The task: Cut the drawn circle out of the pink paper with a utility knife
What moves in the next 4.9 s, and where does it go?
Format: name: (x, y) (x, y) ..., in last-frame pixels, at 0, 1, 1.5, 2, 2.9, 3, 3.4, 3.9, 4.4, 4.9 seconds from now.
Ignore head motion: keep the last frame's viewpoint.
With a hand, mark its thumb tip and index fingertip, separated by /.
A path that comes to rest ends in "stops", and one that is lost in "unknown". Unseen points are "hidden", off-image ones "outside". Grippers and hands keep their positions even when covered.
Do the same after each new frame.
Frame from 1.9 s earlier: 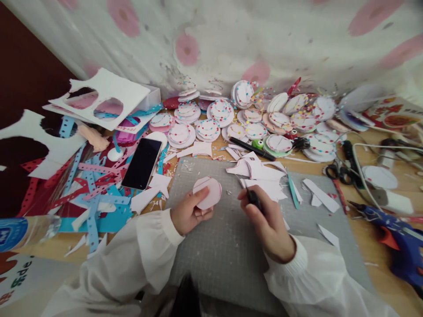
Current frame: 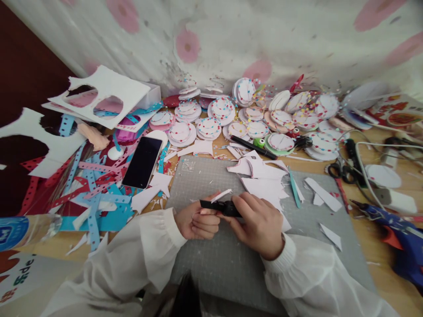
pale pink paper circle: (220, 195) (214, 199) (208, 194) (207, 194) (207, 193) (207, 192) (203, 193) (209, 194) (204, 193) (204, 196)
black utility knife: (228, 209) (255, 204) (256, 200) (234, 213) (232, 209) (231, 208) (237, 201) (236, 210) stops
left hand: (221, 207)/(198, 214) (212, 184)/(212, 206) (211, 187)/(216, 186) (210, 188)/(214, 194) (209, 187)/(203, 202) (208, 187)/(204, 201) (205, 188)/(203, 205) (210, 190)/(209, 207) (211, 191)/(204, 218) (208, 198)/(200, 223)
right hand: (223, 212)/(230, 204) (236, 196)/(236, 202) (243, 209)/(238, 201) (223, 218)/(233, 216) (220, 218)/(230, 209) (220, 217)/(230, 209) (231, 204)/(237, 202) (224, 218)/(233, 214) stops

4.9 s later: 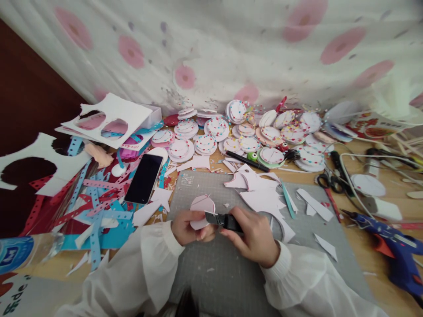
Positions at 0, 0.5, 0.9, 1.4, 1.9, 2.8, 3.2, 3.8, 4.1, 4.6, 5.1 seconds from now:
pale pink paper circle: (202, 210) (212, 233) (210, 222) (210, 212) (212, 219) (210, 212) (209, 209) (209, 211) (208, 210) (207, 213) (207, 215)
black utility knife: (230, 222) (247, 198) (240, 220) (239, 221) (241, 219) (272, 209) (239, 221) (238, 220) (239, 217) (250, 207) (241, 221)
left hand: (206, 212)/(200, 237) (215, 236)/(215, 248) (220, 229)/(221, 232) (215, 204)/(218, 203) (221, 213)/(220, 213) (215, 208)/(220, 210) (211, 201)/(217, 206) (211, 203)/(219, 209) (210, 202)/(216, 207) (212, 207)/(215, 209) (212, 208)/(217, 212)
right hand: (221, 231)/(230, 225) (238, 200)/(243, 209) (223, 219)/(228, 228) (222, 217)/(223, 223) (222, 217)/(227, 220) (269, 203)/(253, 212) (229, 225)/(241, 225) (228, 224)/(242, 224) (229, 220)/(244, 221) (241, 209)/(252, 212) (231, 224)/(244, 225)

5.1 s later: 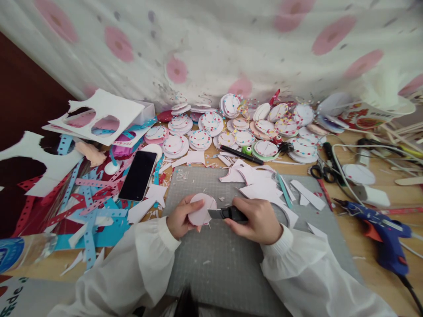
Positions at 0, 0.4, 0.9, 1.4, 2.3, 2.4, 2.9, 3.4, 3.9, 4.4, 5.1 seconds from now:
pale pink paper circle: (202, 209) (203, 211) (204, 222) (203, 214) (203, 218) (203, 218) (203, 220) (208, 213) (213, 205) (208, 206) (205, 206)
black utility knife: (235, 214) (234, 217) (236, 209) (235, 220) (236, 218) (235, 220) (236, 223) (244, 198) (230, 210) stops
left hand: (205, 202)/(211, 205) (206, 203)/(213, 208) (207, 212)/(212, 218) (207, 207)/(214, 211) (210, 211)/(213, 216) (210, 212)/(213, 217) (212, 215)/(212, 219) (210, 211)/(218, 211) (220, 220)/(222, 212) (216, 210)/(224, 200) (214, 207)/(222, 205)
right hand: (224, 216)/(238, 217) (225, 222)/(238, 222) (226, 214)/(240, 215) (226, 225)/(238, 224) (227, 223)/(240, 221) (226, 227)/(240, 224) (227, 231)/(240, 227) (234, 200)/(244, 202) (220, 212)/(230, 209) (215, 216)/(225, 212) (217, 210)/(230, 212)

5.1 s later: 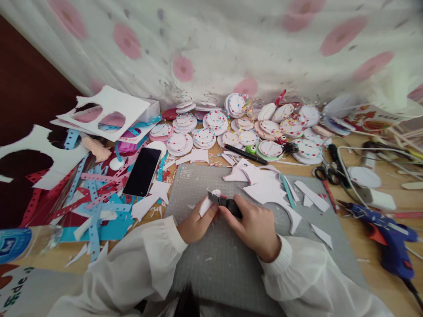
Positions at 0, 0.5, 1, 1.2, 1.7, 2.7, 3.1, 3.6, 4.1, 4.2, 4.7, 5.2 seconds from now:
pale pink paper circle: (209, 203) (207, 208) (214, 216) (215, 217) (210, 202) (211, 210) (204, 209) (203, 207) (200, 205) (201, 205) (200, 204) (205, 196)
black utility knife: (231, 207) (252, 188) (254, 202) (249, 204) (258, 198) (240, 208) (233, 215) (231, 214) (230, 214) (231, 214) (231, 213) (246, 192)
left hand: (218, 204)/(225, 202) (217, 208)/(224, 200) (219, 209)/(231, 225) (223, 212)/(231, 226) (216, 202)/(218, 194) (218, 204)/(219, 206) (212, 193)/(208, 202) (211, 193)/(205, 202) (206, 189)/(203, 197) (206, 190)/(204, 197) (207, 191)/(204, 199) (204, 188)/(208, 186)
right hand: (221, 207)/(234, 210) (240, 189)/(248, 202) (232, 202)/(231, 201) (226, 205)/(231, 208) (237, 194)/(237, 191) (224, 206)/(228, 210) (227, 221)/(235, 220) (222, 219)/(234, 219) (222, 220)/(234, 221) (221, 220)/(234, 221) (224, 212)/(236, 215) (235, 194)/(243, 196)

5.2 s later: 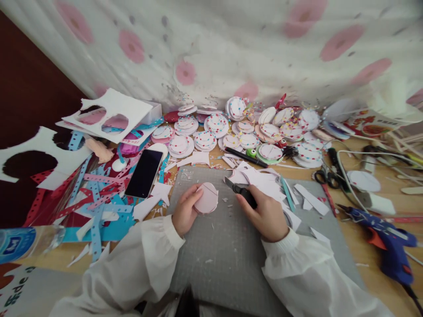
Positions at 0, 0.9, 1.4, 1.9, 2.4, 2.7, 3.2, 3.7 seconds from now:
black utility knife: (247, 195) (276, 209) (252, 227) (259, 219) (271, 213) (282, 214) (248, 219) (244, 225)
angular white paper scrap: (153, 200) (153, 200) (153, 200) (170, 204) (172, 191) (193, 162) (223, 164) (223, 164)
left hand: (205, 190)/(209, 188) (147, 241)/(151, 226) (131, 231)/(130, 217) (152, 212)/(169, 192) (154, 194)/(171, 183) (185, 171)/(190, 151) (130, 187)/(136, 174) (69, 212)/(75, 198)
right hand: (236, 197)/(243, 199) (256, 200)/(261, 183) (246, 224)/(242, 203) (247, 221)/(247, 206) (251, 221)/(252, 209) (254, 220)/(254, 208) (245, 223)/(241, 206) (243, 217)/(242, 201)

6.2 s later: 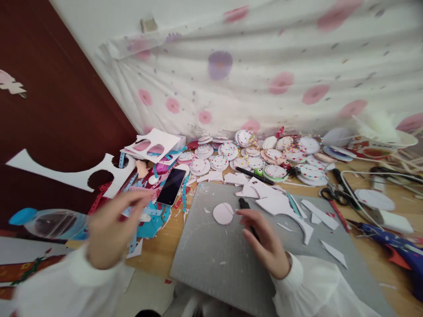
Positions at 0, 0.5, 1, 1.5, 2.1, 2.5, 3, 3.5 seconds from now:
black-screen smartphone: (171, 187) (176, 179) (138, 185) (151, 188) (152, 187) stops
bunch of blue dotted paper strips: (143, 186) (143, 186) (143, 186) (143, 186) (179, 194) (183, 194) (163, 206) (139, 220)
long white paper sheet with blue strip: (170, 158) (170, 158) (170, 158) (170, 158) (170, 158) (170, 158) (178, 162) (155, 153)
right hand: (246, 229)/(240, 213) (244, 208)/(233, 217) (246, 206)/(235, 215) (240, 208)/(232, 219) (241, 207)/(233, 218) (241, 206)/(233, 219) (242, 207)/(234, 219) (246, 206)/(236, 217)

